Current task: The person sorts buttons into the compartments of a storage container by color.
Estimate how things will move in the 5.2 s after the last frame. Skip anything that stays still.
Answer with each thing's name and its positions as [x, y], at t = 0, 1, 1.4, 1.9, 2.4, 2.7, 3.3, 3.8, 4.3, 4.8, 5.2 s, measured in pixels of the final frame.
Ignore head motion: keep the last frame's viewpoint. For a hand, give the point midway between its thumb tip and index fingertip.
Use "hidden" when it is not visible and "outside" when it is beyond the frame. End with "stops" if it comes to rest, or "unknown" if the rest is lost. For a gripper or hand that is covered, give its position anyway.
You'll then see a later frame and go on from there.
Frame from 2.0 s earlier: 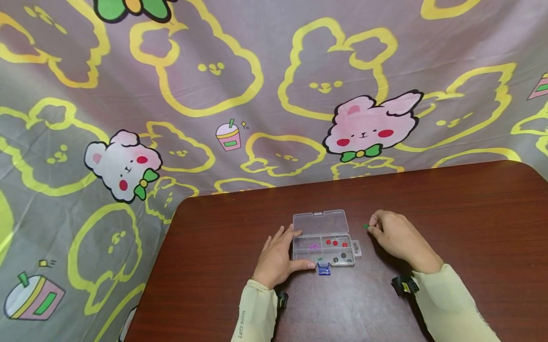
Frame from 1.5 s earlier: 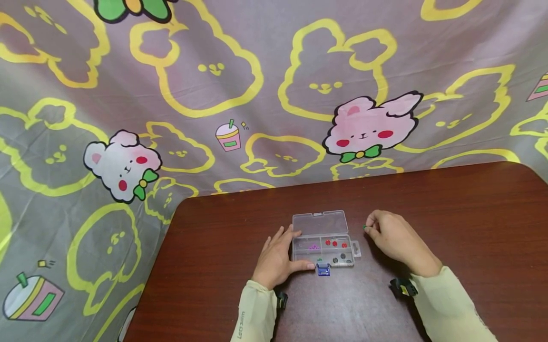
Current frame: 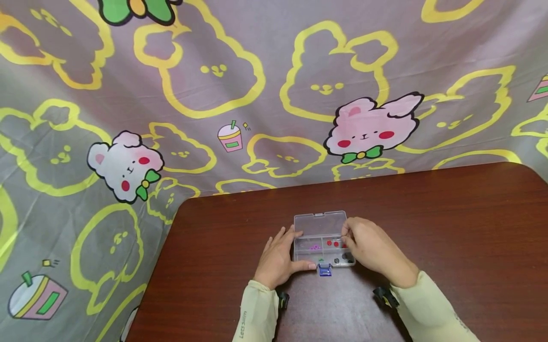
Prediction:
right hand: [345, 239] [323, 251] [317, 254] [316, 255] [316, 256] [316, 256] [315, 256] [318, 252] [326, 247] [331, 242] [340, 237]

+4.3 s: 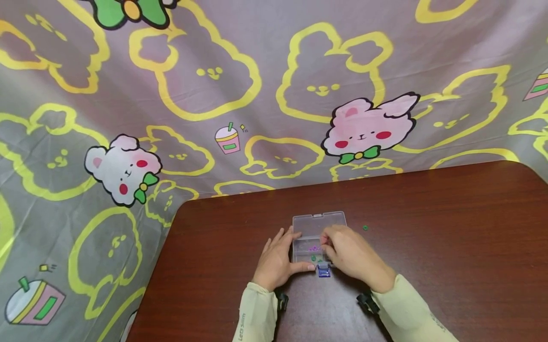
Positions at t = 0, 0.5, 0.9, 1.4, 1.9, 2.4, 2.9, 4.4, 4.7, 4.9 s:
right hand: [324, 248] [329, 243] [339, 238] [347, 234] [354, 231] [360, 231] [362, 228] stops

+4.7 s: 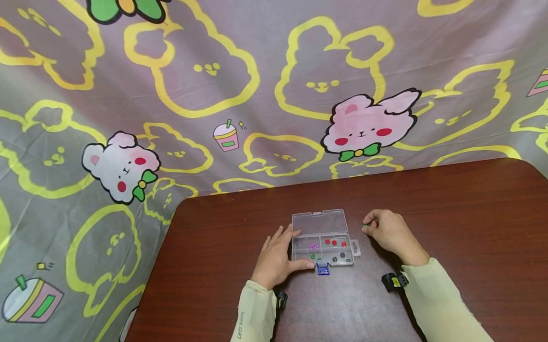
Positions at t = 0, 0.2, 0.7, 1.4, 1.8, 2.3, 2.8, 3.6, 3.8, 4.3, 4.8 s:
right hand: [364, 228] [365, 228] [366, 230] [366, 229] [366, 229] [362, 228] [354, 228] [341, 233] [336, 236] [326, 242] [318, 249]

